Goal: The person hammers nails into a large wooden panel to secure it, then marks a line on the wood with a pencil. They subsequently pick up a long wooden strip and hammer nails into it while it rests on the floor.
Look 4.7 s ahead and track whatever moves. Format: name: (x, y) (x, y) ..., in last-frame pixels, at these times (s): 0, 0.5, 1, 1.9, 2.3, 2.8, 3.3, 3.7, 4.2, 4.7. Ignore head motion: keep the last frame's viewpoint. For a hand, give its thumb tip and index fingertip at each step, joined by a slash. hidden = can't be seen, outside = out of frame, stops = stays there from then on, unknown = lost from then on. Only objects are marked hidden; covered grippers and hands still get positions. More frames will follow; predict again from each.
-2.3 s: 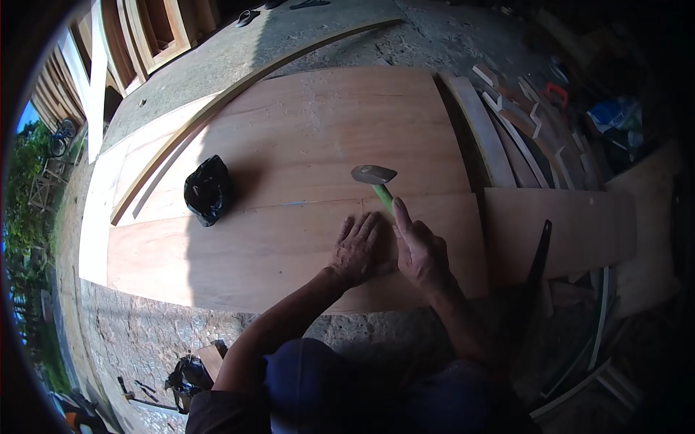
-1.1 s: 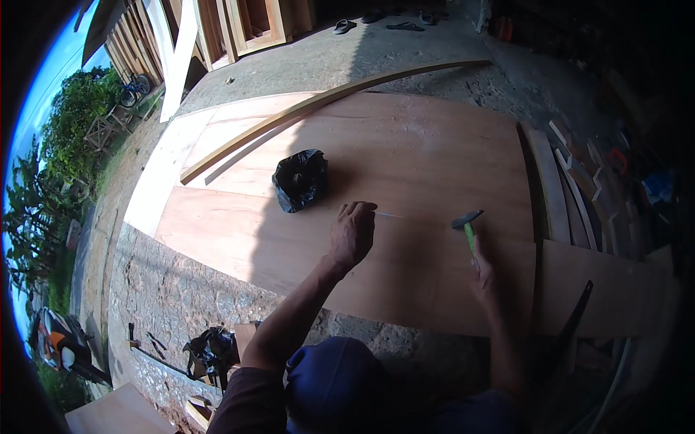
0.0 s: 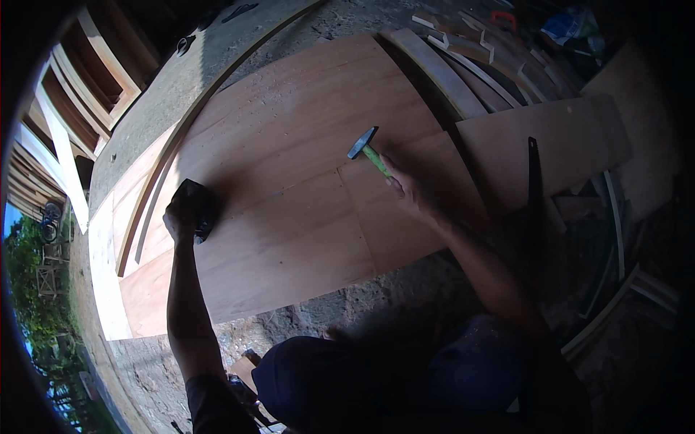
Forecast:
green-handled hammer: (371, 154) (381, 156) (380, 163) (411, 261) (398, 264) (397, 264) (476, 202) (485, 201) (457, 217) (410, 262)
left hand: (191, 195)/(188, 198) (178, 192)/(174, 193) (165, 196)/(164, 191) (370, 269)/(373, 261) (373, 268)/(372, 259) (363, 267)/(364, 256) (386, 235)/(384, 198) (392, 239)/(390, 197) (381, 247)/(389, 202) (377, 252)/(386, 203)
right hand: (393, 186)/(385, 157) (397, 182)/(394, 156) (398, 196)/(394, 167) (431, 293)/(429, 265) (421, 294)/(418, 266) (414, 293)/(414, 261) (469, 227)/(483, 209) (470, 228)/(479, 217) (460, 254)/(466, 223) (439, 294)/(425, 270)

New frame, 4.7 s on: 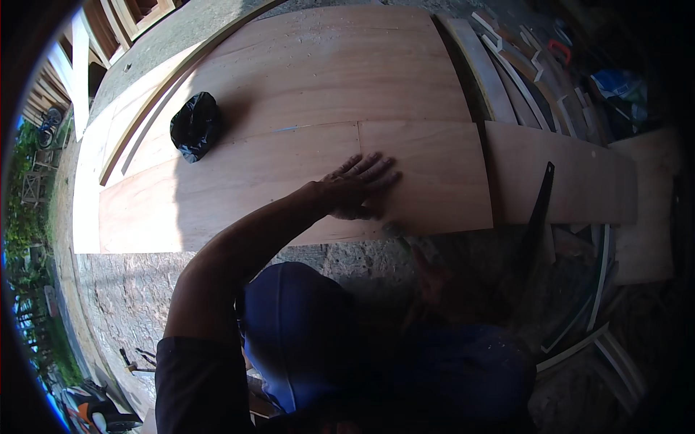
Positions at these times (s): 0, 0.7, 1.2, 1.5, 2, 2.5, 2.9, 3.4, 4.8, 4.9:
green-handled hammer: (404, 238) (403, 241) (394, 241) (386, 250) (382, 235) (429, 223) (458, 234) (477, 230) (454, 240) (449, 238)
right hand: (423, 278)/(416, 250) (413, 280)/(414, 247) (414, 281)/(413, 250) (413, 282)/(406, 252) (414, 273)/(400, 242) (430, 262)/(437, 239) (452, 278)/(458, 259) (469, 266)/(480, 243) (458, 285)/(466, 253) (455, 287)/(461, 254)

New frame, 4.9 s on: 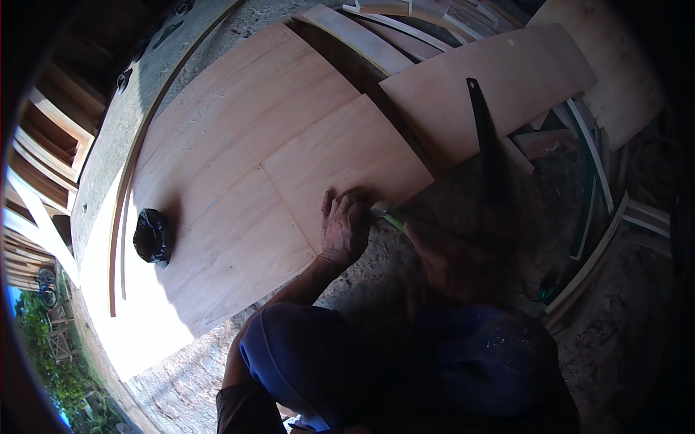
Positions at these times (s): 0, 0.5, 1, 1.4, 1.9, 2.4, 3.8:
green-handled hammer: (391, 219) (390, 221) (427, 244) (385, 221) (391, 216) (402, 217) (411, 213)
left hand: (373, 218)/(369, 199) (363, 216)/(364, 199) (356, 211)/(359, 192) (357, 215)/(356, 194) (356, 215)/(359, 194) (144, 231)/(146, 231) (148, 234)/(151, 235)
right hand: (425, 261)/(410, 228) (418, 264)/(414, 227) (420, 258)/(424, 224) (418, 259)/(408, 224) (422, 255)/(410, 225) (425, 242)/(423, 217) (420, 246)/(421, 218)

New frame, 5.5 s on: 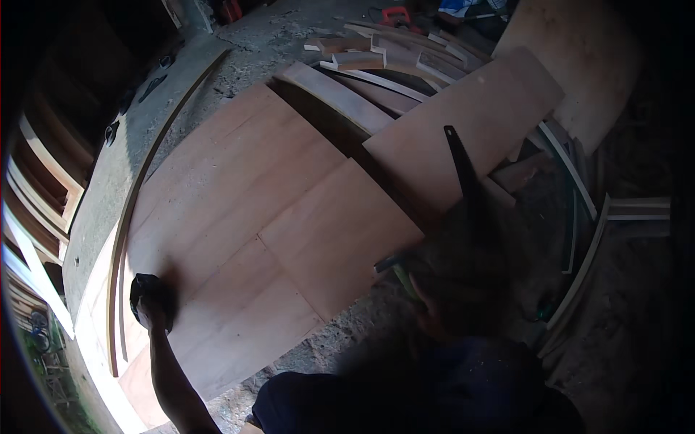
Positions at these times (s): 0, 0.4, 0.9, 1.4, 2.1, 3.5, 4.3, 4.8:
green-handled hammer: (401, 275) (414, 266) (432, 248) (454, 246) (435, 244) (425, 246) (433, 246) (433, 242)
left hand: (146, 289)/(151, 284) (136, 287)/(137, 290) (303, 236)/(304, 235) (406, 243)/(410, 235) (409, 241)/(404, 233) (401, 243)/(394, 223) (224, 199)/(223, 200) (149, 289)/(147, 285)
right hand: (415, 300)/(417, 274) (424, 301)/(425, 274) (443, 282)/(447, 254) (457, 283)/(467, 252) (451, 285)/(450, 254) (450, 285)/(445, 255) (443, 277)/(440, 254) (444, 277)/(447, 251)

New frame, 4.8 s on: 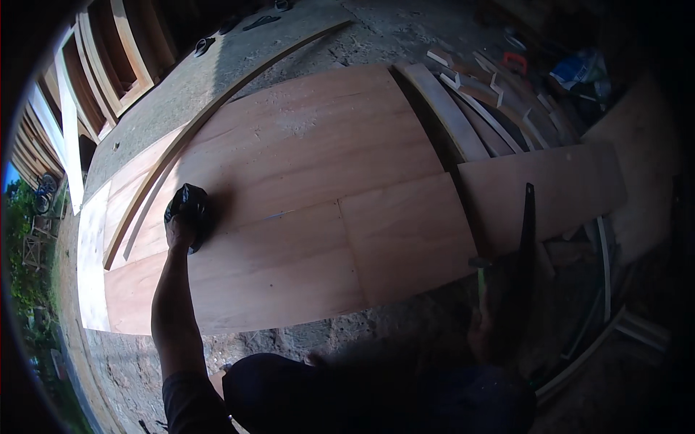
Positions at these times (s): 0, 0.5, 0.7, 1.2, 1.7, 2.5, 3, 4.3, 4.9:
green-handled hammer: (481, 277) (476, 278) (477, 278) (480, 279) (480, 278) (485, 276) (479, 276) (399, 210) (329, 201)
handful of small nails: hidden hidden hidden hidden hidden hidden hidden (346, 262) (317, 255)
left hand: (190, 204)/(188, 200) (187, 200)/(186, 204) (193, 201)/(188, 200) (184, 200)/(178, 201) (190, 204)/(191, 202) (152, 172)/(149, 178) (189, 210)/(190, 199) (350, 255)/(351, 248) (324, 246)/(334, 247)
right hand: (478, 310)/(489, 289) (469, 311)/(480, 290) (473, 311)/(482, 289) (474, 312)/(485, 290) (471, 310)/(481, 287) (475, 308)/(488, 287) (469, 307)/(481, 286) (404, 267)/(396, 249) (334, 251)/(344, 248)

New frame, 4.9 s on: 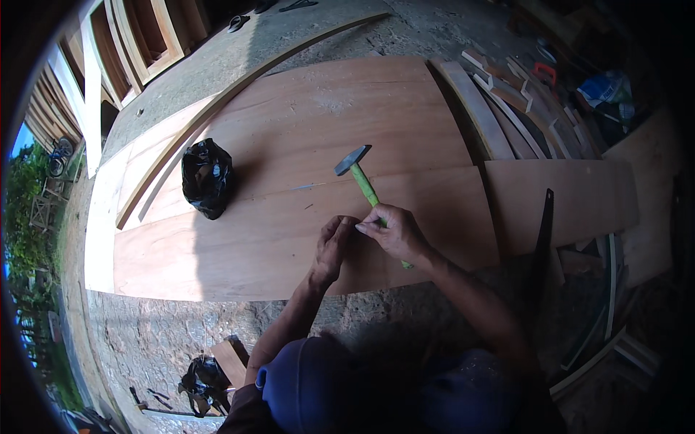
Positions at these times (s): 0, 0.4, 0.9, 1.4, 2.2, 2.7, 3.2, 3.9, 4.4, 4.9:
green-handled hammer: (361, 178) (382, 180) (394, 198) (421, 240) (404, 253) (402, 248) (398, 249) (402, 251) (418, 235) (400, 213)
handful of small nails: (343, 230) (304, 213) stops
left hand: (351, 222)/(360, 224) (356, 238)/(352, 225) (382, 245)/(372, 232) (383, 252)/(383, 240) (385, 249)/(379, 234) (382, 250)/(374, 233) (371, 251)/(365, 224) (376, 252)/(367, 226) (312, 215)/(310, 202) (322, 204)/(328, 194)
right hand: (362, 227)/(372, 226) (376, 220)/(381, 221) (383, 237)/(383, 239) (425, 278)/(434, 246) (424, 291)/(422, 260) (428, 289)/(419, 259) (427, 284)/(415, 256) (428, 288)/(420, 261) (435, 270)/(433, 243) (425, 252)/(418, 220)

